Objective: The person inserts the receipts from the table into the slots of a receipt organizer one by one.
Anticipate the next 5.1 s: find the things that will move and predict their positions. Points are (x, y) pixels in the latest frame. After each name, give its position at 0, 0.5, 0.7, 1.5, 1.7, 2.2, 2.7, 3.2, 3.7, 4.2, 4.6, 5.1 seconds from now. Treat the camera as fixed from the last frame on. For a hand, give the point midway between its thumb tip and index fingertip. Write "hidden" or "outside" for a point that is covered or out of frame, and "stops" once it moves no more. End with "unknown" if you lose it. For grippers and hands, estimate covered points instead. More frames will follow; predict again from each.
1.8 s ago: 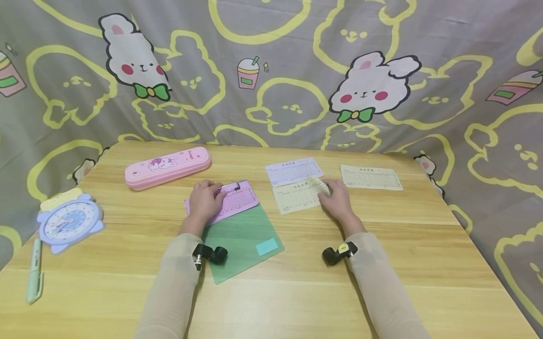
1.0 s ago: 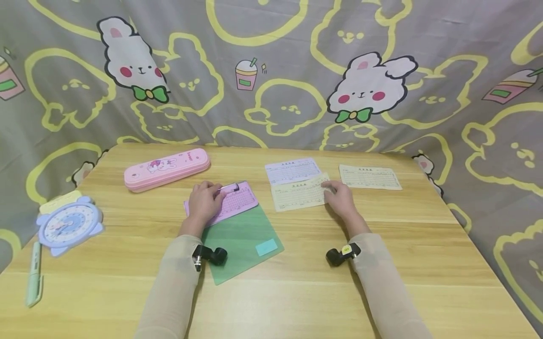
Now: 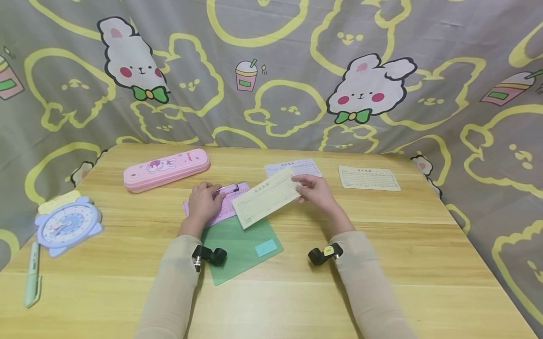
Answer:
pale yellow receipt: (267, 198) (242, 210) (235, 212) (228, 210) (229, 211) (228, 210) (225, 203) stops
right hand: (295, 184) (268, 196) (260, 198) (251, 201) (251, 201) (249, 199) (247, 197) (247, 196) (251, 199) (276, 197) (335, 175) (382, 165)

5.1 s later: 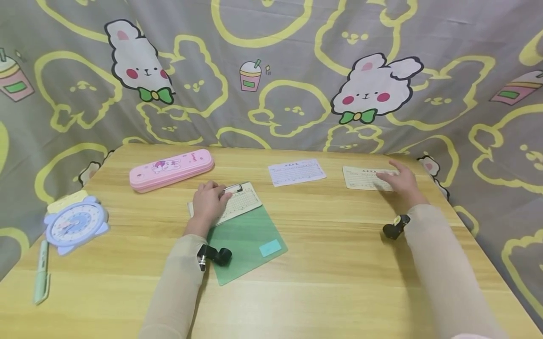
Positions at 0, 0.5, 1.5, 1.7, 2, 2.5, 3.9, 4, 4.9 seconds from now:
pale yellow receipt: (372, 179) (372, 178) (372, 181) (371, 181) (371, 183) (372, 179) (273, 196) (267, 198) (235, 210)
right hand: (387, 166) (394, 175) (393, 181) (393, 180) (399, 182) (406, 180) (304, 185) (298, 187) (259, 201)

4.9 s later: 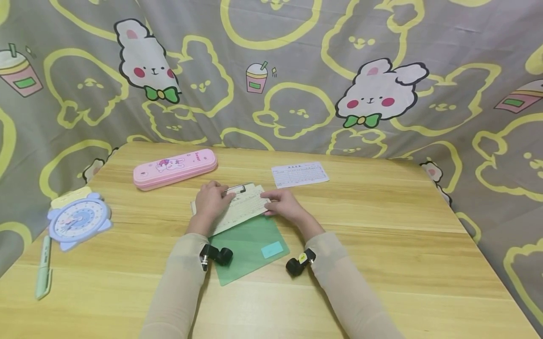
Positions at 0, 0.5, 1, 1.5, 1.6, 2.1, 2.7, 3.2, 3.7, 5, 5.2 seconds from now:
right hand: (262, 202) (257, 204) (257, 203) (255, 200) (255, 199) (254, 198) (262, 203) (286, 178) (315, 166) (315, 173) (316, 172)

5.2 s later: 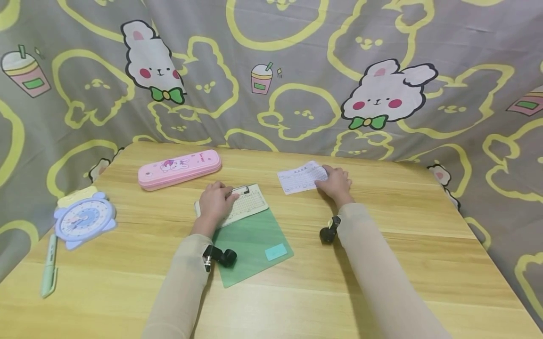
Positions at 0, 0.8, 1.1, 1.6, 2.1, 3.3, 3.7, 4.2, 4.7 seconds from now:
pale lavender receipt: (302, 178) (303, 178) (304, 175) (293, 169) (277, 197) (245, 213) (240, 210) stops
right hand: (321, 174) (330, 176) (329, 171) (320, 165) (303, 188) (264, 206) (260, 207) stops

